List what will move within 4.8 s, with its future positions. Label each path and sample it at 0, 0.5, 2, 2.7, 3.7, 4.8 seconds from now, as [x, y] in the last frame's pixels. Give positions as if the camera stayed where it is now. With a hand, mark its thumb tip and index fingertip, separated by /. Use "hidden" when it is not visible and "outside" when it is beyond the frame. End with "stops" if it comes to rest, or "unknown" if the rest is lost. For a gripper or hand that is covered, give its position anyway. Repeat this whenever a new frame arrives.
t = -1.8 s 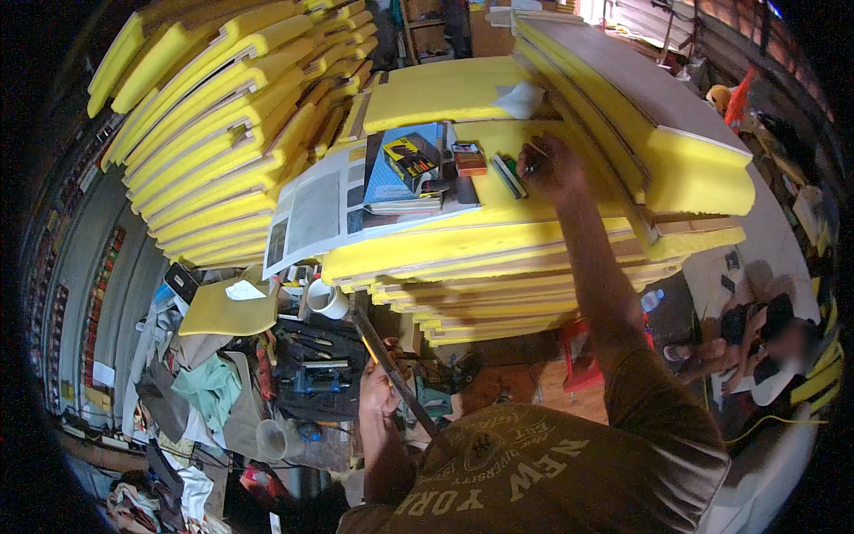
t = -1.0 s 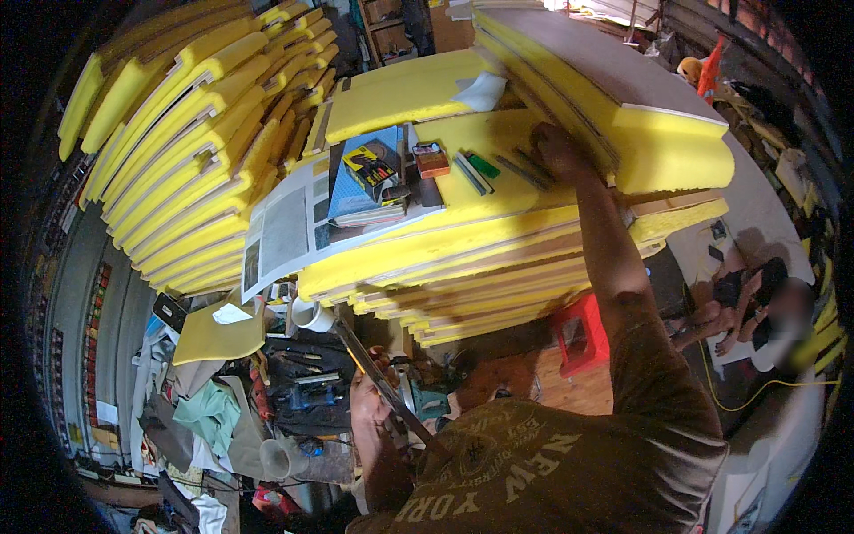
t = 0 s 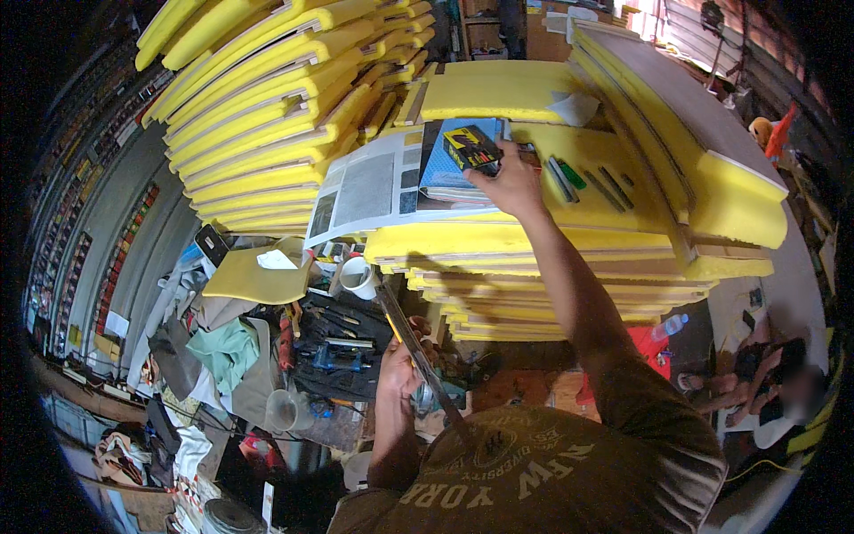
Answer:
metal staple gun with yellow trigger: [404, 334] [410, 316] [414, 332] [426, 347] [455, 330] [455, 334]
black and yellow staple box: [472, 150] [486, 207] [455, 319] [457, 323] [478, 312] [468, 318]
strip of staples: hidden hidden hidden [502, 331] [441, 325] [444, 330]
left hand: [415, 335]/[420, 321] [419, 307]/[420, 289] [426, 330]/[421, 317] [428, 335]/[437, 323] [469, 324]/[451, 308] [473, 331]/[456, 312]
right hand: [476, 175]/[500, 154] [505, 228]/[513, 187] [489, 343]/[489, 327] [526, 343]/[527, 331] [481, 346]/[487, 337] [476, 352]/[484, 342]

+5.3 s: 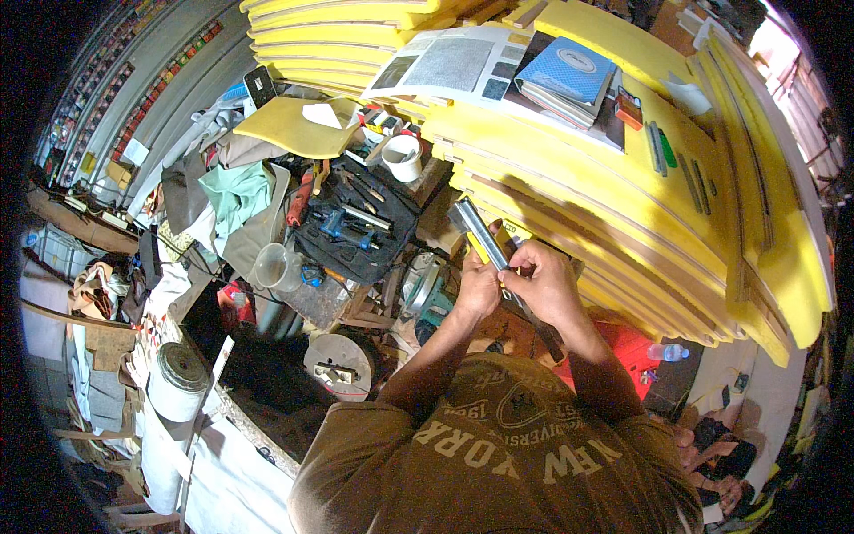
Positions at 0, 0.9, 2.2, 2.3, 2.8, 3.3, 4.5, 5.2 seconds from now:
metal staple gun with yellow trigger: [486, 246] [473, 249] [470, 254] [457, 254] [431, 264] [414, 259] [373, 267] [391, 251]
black and yellow staple box: [512, 235] [499, 243] [527, 264] [512, 259] [473, 252] [467, 257] [403, 240] [415, 224]
left hand: [506, 251]/[496, 226] [496, 258]/[487, 233] [490, 261]/[489, 246] [475, 256]/[478, 249] [441, 254]/[453, 251] [436, 260]/[438, 247] [370, 255]/[381, 242] [388, 234]/[398, 222]
right hand: [505, 274]/[517, 268] [501, 276]/[510, 269] [581, 209]/[578, 205] [583, 226]/[581, 219] [517, 277]/[524, 269] [514, 255]/[509, 256] [447, 244]/[445, 235] [462, 225]/[464, 216]

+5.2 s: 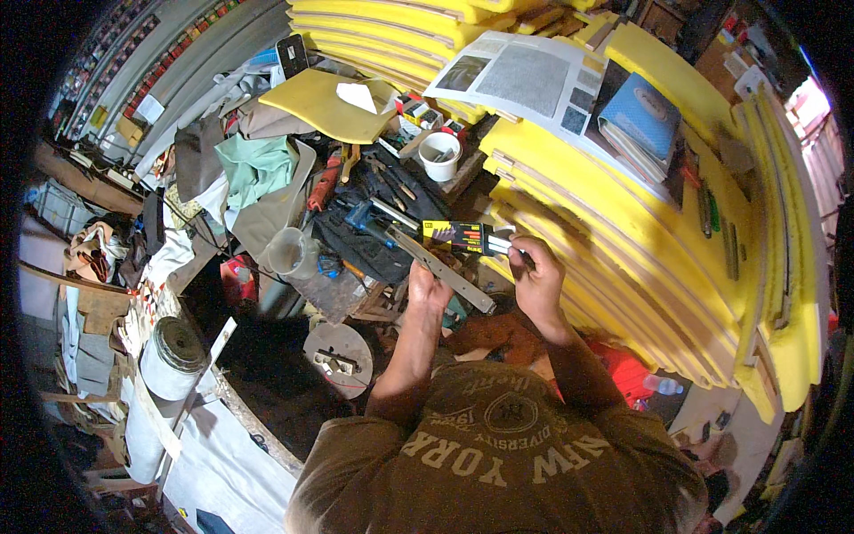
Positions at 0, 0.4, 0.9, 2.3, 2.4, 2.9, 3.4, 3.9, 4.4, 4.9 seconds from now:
metal staple gun with yellow trigger: [427, 260] [435, 260] [439, 273] [423, 350] [420, 350] [422, 378] [420, 373] [421, 379] [410, 395] [385, 402]
black and yellow staple box: [456, 236] [461, 236] [465, 246] [450, 324] [449, 325] [449, 366] [449, 373] [450, 381] [450, 390] [422, 384]
strip of staples: [499, 243] [506, 234] hidden [485, 331] [483, 333] [420, 391] [396, 401] [387, 396] hidden hidden
left hand: [427, 242]/[438, 231] [437, 244]/[447, 233] [438, 253]/[449, 244] [418, 331]/[424, 329] [418, 333]/[425, 330] [424, 372]/[431, 366] [437, 378]/[434, 369] [438, 381]/[437, 373] [411, 389]/[418, 387] [387, 385]/[393, 386]
right hand: [512, 251]/[516, 243] [520, 246]/[524, 237] [501, 244]/[505, 237] [498, 334]/[489, 326] [497, 337]/[489, 328] [435, 399]/[437, 391] [414, 410]/[413, 406] [416, 410]/[408, 402] [488, 397]/[483, 392] [479, 400]/[474, 392]

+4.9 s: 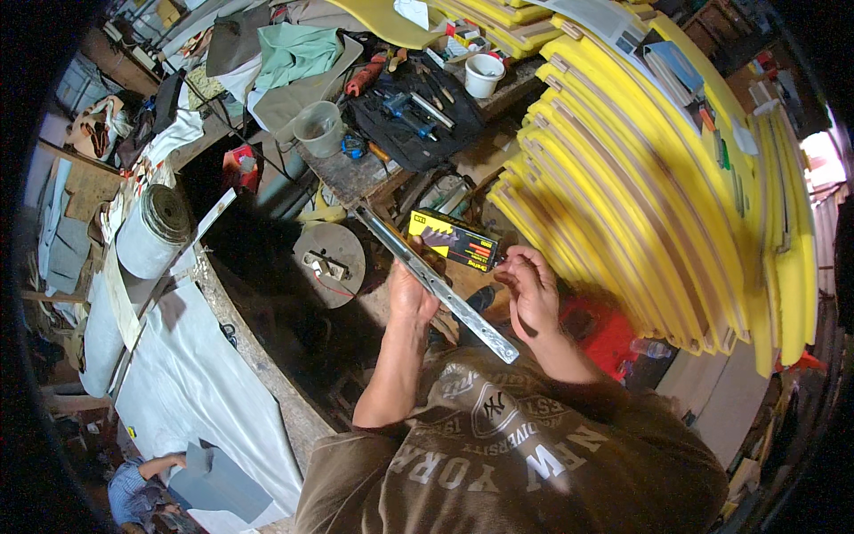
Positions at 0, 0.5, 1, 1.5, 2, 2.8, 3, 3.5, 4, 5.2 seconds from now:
metal staple gun with yellow trigger: [407, 258] [358, 310] [378, 350] [386, 344] [389, 317] [409, 260] [460, 243] [537, 157] [563, 153] [519, 138]
black and yellow staple box: [454, 240] [387, 290] [405, 343] [417, 340] [418, 309] [452, 249] [501, 230] [629, 117] [674, 60] [674, 60]
strip of staples: hidden hidden [441, 297] [435, 301] [466, 255] [548, 242] [601, 199] [688, 119] [716, 78] [606, 166]
left hand: [414, 236]/[420, 239] [357, 290]/[363, 284] [378, 347]/[383, 341] [388, 348]/[394, 346] [397, 310]/[401, 313] [423, 243]/[428, 247] [466, 222]/[473, 223] [547, 144]/[556, 138] [579, 157]/[581, 146] [515, 143]/[514, 142]
right hand: [519, 259]/[513, 251] [506, 299]/[506, 297] [466, 307]/[467, 305] [441, 299]/[439, 299] [474, 270]/[469, 268] [536, 252]/[529, 246] [530, 250]/[536, 226] [677, 127]/[660, 117] [705, 70]/[709, 85] [604, 164]/[588, 162]

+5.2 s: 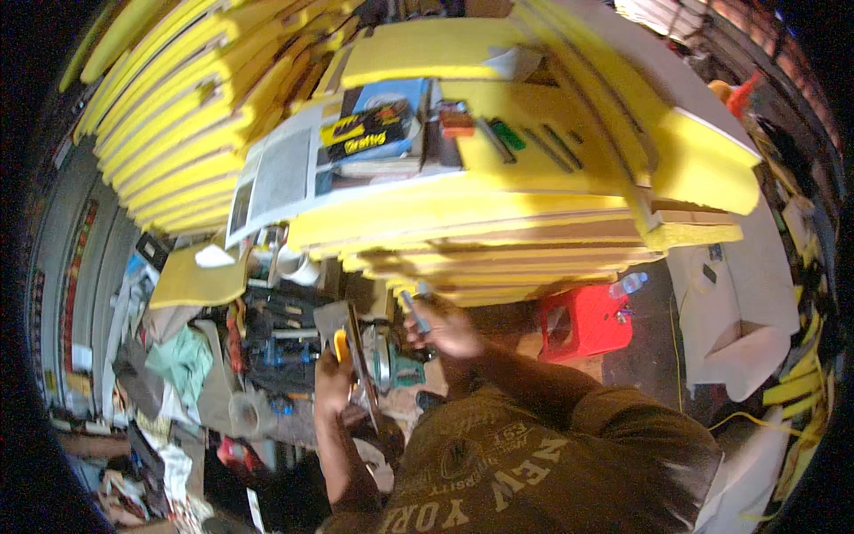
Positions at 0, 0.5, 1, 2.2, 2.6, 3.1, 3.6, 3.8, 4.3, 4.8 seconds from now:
metal staple gun with yellow trigger: [350, 347] [360, 349] [364, 324] [388, 302] [388, 301] [384, 299] [365, 291] [375, 309] [357, 350] [338, 353]
strip of staples: [416, 314] hidden hidden [383, 276] [370, 285] [380, 286] hidden hidden hidden hidden
left hand: [351, 355]/[350, 353] [364, 359]/[366, 350] [372, 336]/[376, 318] [396, 306]/[393, 292] [396, 309]/[401, 300] [391, 310]/[396, 299] [381, 306]/[369, 297] [373, 319]/[366, 305] [360, 360]/[357, 356] [346, 356]/[346, 342]
right hand: [418, 302]/[408, 307] [583, 135]/[584, 126] [527, 187]/[515, 180] [372, 267]/[370, 246] [366, 272]/[365, 258] [390, 271]/[385, 255] [405, 284]/[386, 286] [412, 290]/[402, 292] [564, 133]/[572, 121] [401, 134]/[389, 99]

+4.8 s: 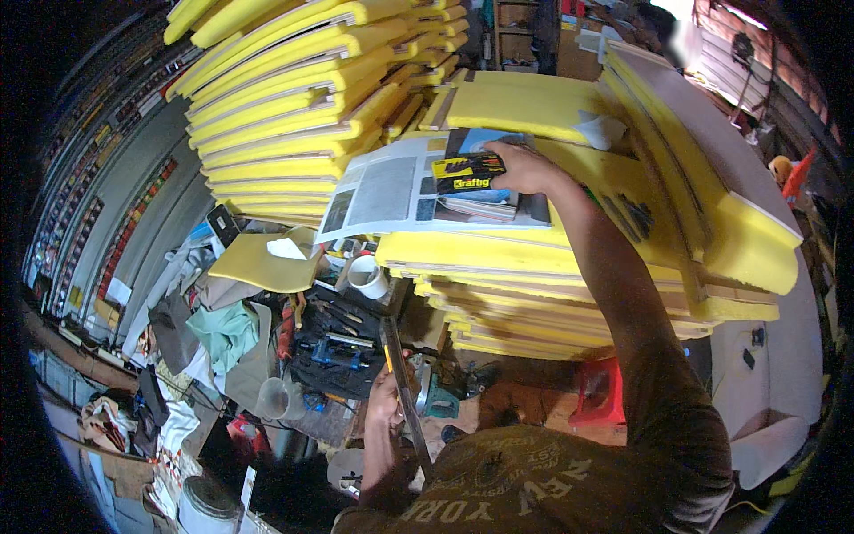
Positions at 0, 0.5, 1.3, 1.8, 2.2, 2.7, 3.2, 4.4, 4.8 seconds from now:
metal staple gun with yellow trigger: [396, 363] [378, 308] [369, 358] [373, 357] [375, 354] [418, 331] [429, 327] [444, 323] [450, 321]
black and yellow staple box: [468, 172] [459, 207] [413, 334] [417, 337] [414, 327] [437, 326] [477, 309] [491, 309] [496, 303]
strip of staples: hidden hidden hidden hidden [458, 312] [417, 316] [418, 326] [439, 328] [448, 329]
left hand: [404, 368]/[406, 355] [387, 309]/[392, 290] [384, 346]/[383, 333] [387, 349]/[392, 346] [387, 342]/[390, 341] [433, 331]/[436, 324] [445, 333]/[442, 315] [460, 333]/[453, 311] [468, 330]/[461, 317]
right hand: [496, 180]/[489, 146] [500, 223]/[482, 179] [470, 335]/[464, 316] [461, 338]/[453, 323] [482, 313]/[475, 301] [451, 327]/[440, 314] [448, 353]/[437, 343] [463, 349]/[461, 336] [462, 342]/[466, 332]

